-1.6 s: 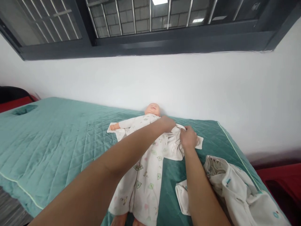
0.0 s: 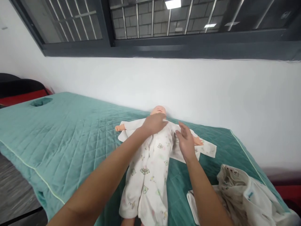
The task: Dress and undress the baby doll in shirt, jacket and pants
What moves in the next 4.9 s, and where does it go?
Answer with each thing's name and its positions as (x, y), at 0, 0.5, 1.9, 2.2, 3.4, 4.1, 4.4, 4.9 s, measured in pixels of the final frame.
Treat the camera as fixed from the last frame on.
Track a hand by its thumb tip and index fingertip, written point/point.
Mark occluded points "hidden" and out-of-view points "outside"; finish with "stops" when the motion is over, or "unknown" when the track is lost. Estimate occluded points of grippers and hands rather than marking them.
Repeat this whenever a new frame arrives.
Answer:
floral print baby pants: (149, 169) (149, 169) (151, 175) (152, 174) (154, 164) (150, 174) (151, 174) (149, 177)
left hand: (168, 123)/(167, 120) (160, 122)/(155, 121) (135, 147)/(139, 142) (137, 148)/(139, 142) (141, 140)/(143, 133) (135, 154)/(140, 148) (134, 162)/(137, 159) (131, 172)/(136, 167)
right hand: (177, 131)/(179, 122) (162, 131)/(167, 121) (165, 148)/(162, 146) (164, 153)/(169, 156) (160, 152)/(164, 146) (156, 164)/(164, 169) (156, 162)/(163, 167) (153, 175)/(162, 184)

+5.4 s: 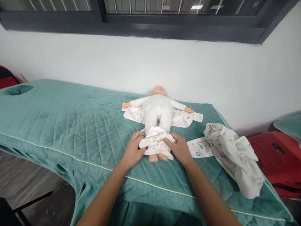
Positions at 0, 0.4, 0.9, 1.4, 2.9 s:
floral print baby pants: (157, 141) (158, 141) (159, 150) (159, 179) (115, 118)
left hand: (145, 144)/(147, 143) (156, 164)/(150, 132) (153, 156)/(150, 141) (148, 184)/(150, 166) unknown
right hand: (163, 137)/(170, 143) (161, 154)/(165, 140) (163, 153)/(169, 151) (167, 174)/(172, 167) unknown

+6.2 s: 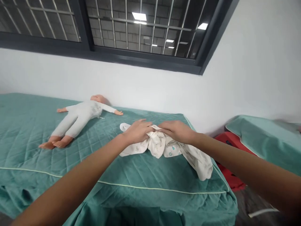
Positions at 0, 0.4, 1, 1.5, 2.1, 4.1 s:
floral print baby pants: (153, 143) (148, 139) (141, 162) (136, 121) (132, 151) hidden
floral print baby shirt: (167, 139) (165, 137) (158, 137) (151, 137) (145, 132) hidden
left hand: (148, 132)/(153, 131) (148, 122)/(152, 125) (137, 147)/(137, 142) (128, 118)/(132, 112) (138, 146)/(136, 123) (27, 169)/(29, 165)
right hand: (159, 130)/(157, 132) (167, 139)/(166, 136) (178, 129)/(167, 119) (156, 146)/(149, 127) (144, 123)/(132, 122) (134, 184)/(126, 179)

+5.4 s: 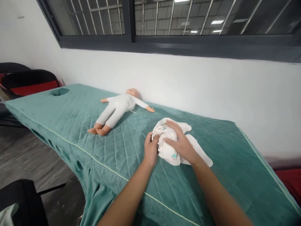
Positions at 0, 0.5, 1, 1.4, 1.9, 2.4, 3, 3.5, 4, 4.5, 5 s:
white baby jacket with teal print: (181, 143) (180, 138) (173, 139) (180, 146) (188, 151) (197, 159) hidden (220, 179) (189, 144) (176, 140) (178, 134)
white baby pants with teal print: (168, 149) (168, 148) (186, 143) (215, 148) (255, 174) (261, 182) stops
left hand: (159, 134)/(158, 134) (160, 135)/(158, 132) (157, 134)/(156, 133) (159, 134)/(158, 132) (161, 136)/(159, 131) (172, 129)/(172, 129) (199, 125)/(199, 122) (155, 113)/(159, 111) (154, 111)/(149, 109) (165, 129)/(164, 127) (170, 123)/(167, 115)
right hand: (164, 137)/(165, 124) (165, 146)/(169, 137) (188, 141)/(197, 144) (223, 148)/(232, 148) (249, 179)/(241, 176) (214, 154)/(201, 138) (200, 136)/(208, 134) (242, 131)/(229, 133) (229, 124)/(220, 121) (180, 133)/(182, 132) (185, 131)/(188, 123)

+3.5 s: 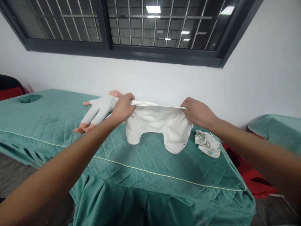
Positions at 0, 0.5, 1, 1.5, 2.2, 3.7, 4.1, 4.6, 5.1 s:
white baby jacket with teal print: (159, 124) (157, 124) (154, 130) (155, 126) (155, 122) stops
left hand: (132, 104)/(135, 102) (134, 105)/(130, 105) (146, 121)/(146, 120) (150, 116)/(147, 110) (149, 111)/(146, 106) (148, 111)/(145, 108) (149, 112)/(145, 110) (148, 111)/(145, 107) (144, 111)/(145, 110)
right hand: (184, 109)/(180, 112) (185, 109)/(181, 108) (157, 122)/(159, 121) (162, 120)/(163, 114) (161, 116)/(165, 109) (159, 114)/(163, 112) (151, 115)/(153, 112) (152, 114)/(156, 109) (151, 115)/(153, 111)

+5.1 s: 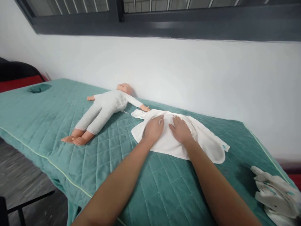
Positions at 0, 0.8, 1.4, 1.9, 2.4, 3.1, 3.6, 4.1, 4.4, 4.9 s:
white baby jacket with teal print: (176, 135) (174, 134) (175, 134) (173, 135) (175, 135) (171, 134) (172, 135) (170, 135) (169, 135) (174, 135)
left hand: (160, 118)/(162, 115) (139, 114)/(135, 108) (137, 125)/(137, 125) (141, 128)/(143, 125) (154, 142)/(148, 149) (153, 140)/(147, 146) (185, 135)/(190, 133) (192, 128)/(196, 119) (193, 130)/(194, 126) (190, 127)/(191, 127)
right hand: (170, 123)/(172, 117) (163, 126)/(165, 119) (163, 126)/(164, 120) (157, 140)/(156, 130) (215, 139)/(218, 142) (228, 134)/(234, 134) (228, 135)/(229, 135) (231, 134)/(230, 133) (227, 138)/(229, 132) (211, 133)/(210, 130)

